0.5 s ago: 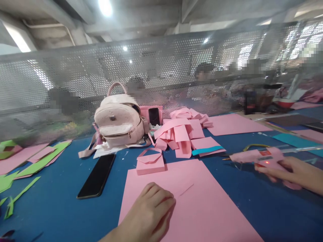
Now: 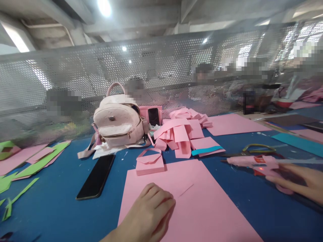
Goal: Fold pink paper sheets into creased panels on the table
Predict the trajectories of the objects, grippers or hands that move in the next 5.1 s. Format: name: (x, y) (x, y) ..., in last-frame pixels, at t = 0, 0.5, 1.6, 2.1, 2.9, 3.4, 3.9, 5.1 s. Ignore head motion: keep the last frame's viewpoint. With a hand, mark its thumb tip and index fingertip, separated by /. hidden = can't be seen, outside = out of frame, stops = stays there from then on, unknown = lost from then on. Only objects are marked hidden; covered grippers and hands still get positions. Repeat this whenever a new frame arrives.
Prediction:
right hand: (266, 167)/(264, 168) (233, 200)/(237, 201) (181, 186)/(180, 192) (184, 181)/(180, 188) (192, 197)/(181, 201) (193, 193)/(183, 197) (191, 189)/(181, 192) (191, 193)/(189, 202)

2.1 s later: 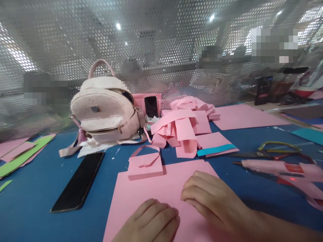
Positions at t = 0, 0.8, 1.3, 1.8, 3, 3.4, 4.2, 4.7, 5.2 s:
narrow pink paper strip: (181, 206) (182, 214) (182, 214) (182, 212) (184, 214) (184, 212) (185, 211) (184, 214) (184, 214)
left hand: (172, 229)/(179, 219) outside/(181, 220) (176, 237)/(181, 219) (175, 232)/(180, 219) (175, 230)/(181, 220) (175, 229)/(181, 219) (177, 231)/(181, 220) stops
right hand: (190, 197)/(184, 205) (202, 222)/(185, 226) (202, 215)/(188, 221) (200, 209)/(185, 212) (200, 217)/(197, 228) (199, 213)/(197, 224) (202, 211)/(196, 223) (198, 216)/(198, 228) unknown

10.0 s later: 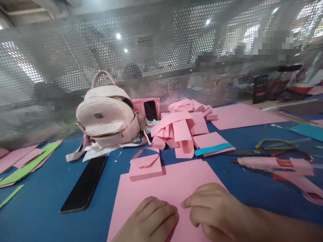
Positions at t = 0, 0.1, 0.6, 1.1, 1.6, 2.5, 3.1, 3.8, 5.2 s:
narrow pink paper strip: (182, 210) (182, 210) (182, 208) (181, 208) (181, 213) (178, 210) (175, 207) (175, 215) (177, 216)
left hand: (175, 227)/(179, 215) (174, 224)/(178, 215) (174, 224)/(178, 217) (175, 222)/(181, 212) (176, 231)/(184, 221) (173, 225)/(178, 219) (168, 222)/(173, 207) (169, 225)/(170, 209) (174, 227)/(170, 222)
right hand: (198, 219)/(195, 228) (198, 220)/(193, 227) (185, 214)/(176, 201) (185, 206)/(180, 208) (186, 223)/(184, 214) (187, 216)/(181, 213) (188, 213)/(179, 210) (191, 218)/(177, 214) (191, 216)/(187, 218)

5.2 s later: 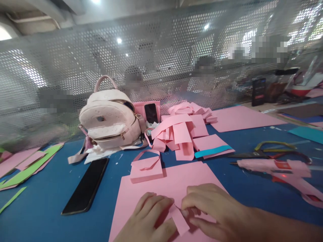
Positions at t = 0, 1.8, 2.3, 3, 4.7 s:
narrow pink paper strip: (178, 218) (172, 214) (171, 205) (170, 200) (176, 222)
right hand: (191, 217)/(188, 219) (184, 198)/(181, 196) (186, 199)/(187, 203) (186, 195)/(187, 198) (280, 179)/(283, 179)

